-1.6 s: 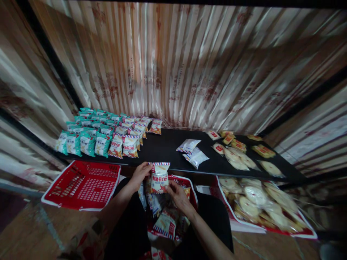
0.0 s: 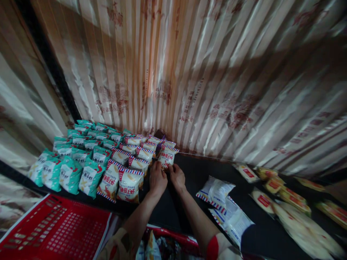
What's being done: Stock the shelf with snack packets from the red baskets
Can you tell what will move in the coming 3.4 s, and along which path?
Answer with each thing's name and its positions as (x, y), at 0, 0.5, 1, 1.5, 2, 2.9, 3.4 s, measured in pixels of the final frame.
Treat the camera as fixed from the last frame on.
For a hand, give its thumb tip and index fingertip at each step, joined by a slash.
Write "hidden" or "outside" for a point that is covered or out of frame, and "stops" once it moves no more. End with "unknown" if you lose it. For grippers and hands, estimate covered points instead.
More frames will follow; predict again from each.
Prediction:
left hand: (161, 172)/(160, 163) (160, 174)/(161, 165) (164, 187)/(167, 180) outside outside outside (155, 254)/outside
right hand: (171, 165)/(169, 167) (170, 165)/(172, 157) (174, 180)/(173, 173) outside/(155, 256) outside outside outside

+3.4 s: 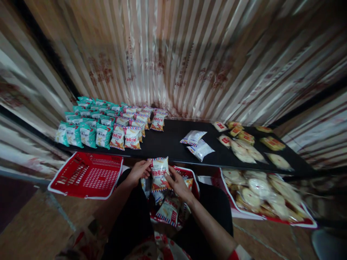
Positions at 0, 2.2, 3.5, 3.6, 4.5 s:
striped-edge shrimp snack packet: (160, 174) (157, 125) stops
left hand: (153, 159)/(150, 168) (152, 138)/(153, 128) (151, 187)/(155, 184) (150, 188)/(155, 182) (148, 176)/(149, 174)
right hand: (165, 174)/(162, 165) (159, 126)/(161, 123) (161, 186)/(156, 184) (163, 184)/(159, 182) (160, 183)/(156, 173)

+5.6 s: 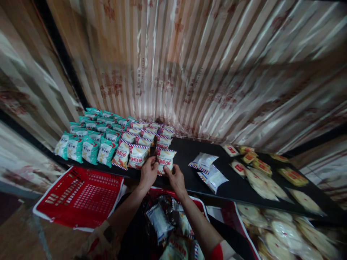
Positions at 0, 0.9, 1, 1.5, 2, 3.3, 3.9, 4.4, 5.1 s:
striped-edge shrimp snack packet: (165, 160) (160, 155) (160, 156) (160, 152) stops
striped-edge shrimp snack packet: (196, 227) (196, 227) (196, 227) (196, 227) (185, 221) (167, 220) (162, 242) (164, 170) (156, 164)
left hand: (157, 163)/(156, 158) (153, 172)/(156, 164) (153, 173)/(156, 164) (165, 202)/(173, 199) (182, 234)/(183, 226) (158, 201)/(156, 205) (163, 202)/(159, 206) (152, 189)/(155, 183) (148, 186)/(153, 178)
right hand: (166, 166)/(168, 167) (160, 160)/(163, 160) (160, 161)/(163, 160) (180, 191)/(176, 187) (192, 229)/(187, 216) (170, 239)/(170, 206) (168, 243)/(161, 223) (164, 176)/(168, 173) (157, 169)/(160, 166)

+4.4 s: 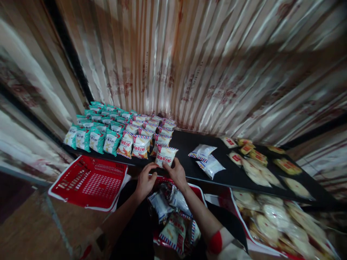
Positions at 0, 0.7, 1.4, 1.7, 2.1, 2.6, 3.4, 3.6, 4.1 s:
striped-edge shrimp snack packet: (167, 129) (167, 129) (167, 129) (167, 129) (167, 129) (167, 129) (168, 122) (169, 122) (168, 120)
striped-edge shrimp snack packet: (165, 134) (165, 134) (165, 134) (165, 134) (165, 134) (165, 134) (165, 130) (165, 130) (165, 125)
striped-edge shrimp snack packet: (165, 157) (158, 152) (160, 151) (161, 147) stops
left hand: (155, 173)/(157, 169) (151, 171)/(155, 165) (156, 163)/(156, 153) (159, 158)/(160, 149) stops
right hand: (165, 162)/(169, 160) (160, 157)/(162, 155) (161, 157)/(166, 150) (162, 155)/(167, 147) (175, 144)/(175, 141) (174, 132)/(173, 132) (169, 131)/(169, 130) (170, 131)/(170, 129) (170, 133)/(168, 134)

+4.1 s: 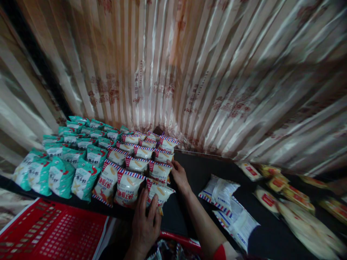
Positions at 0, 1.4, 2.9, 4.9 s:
striped-edge shrimp snack packet: (159, 194) (158, 194) (154, 183) (154, 186)
right hand: (170, 162)/(168, 162) (169, 173)/(171, 173) (162, 181)/(163, 172) unknown

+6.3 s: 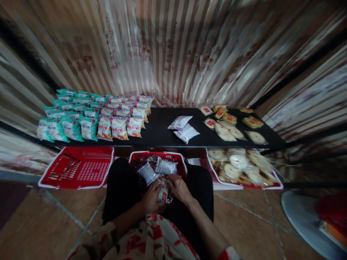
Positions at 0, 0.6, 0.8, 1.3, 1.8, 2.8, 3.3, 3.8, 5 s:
striped-edge shrimp snack packet: (163, 191) (159, 177) (164, 170) (166, 162) (167, 175) (162, 110) (163, 101) (160, 102) (159, 104)
left hand: (163, 206)/(162, 185) (151, 184)/(158, 173) (155, 182)/(164, 172) (147, 165)/(162, 163) (155, 158)/(167, 153) (157, 112)/(159, 106) (161, 117)/(161, 109) (159, 116)/(160, 109) (184, 130)/(181, 121)
right hand: (168, 181)/(165, 179) (170, 167)/(172, 161) (169, 166)/(167, 161) (189, 156)/(176, 158) (175, 171)/(165, 167) (164, 116)/(165, 117) (164, 108)/(164, 109) (163, 107)/(166, 105) (189, 117)/(190, 113)

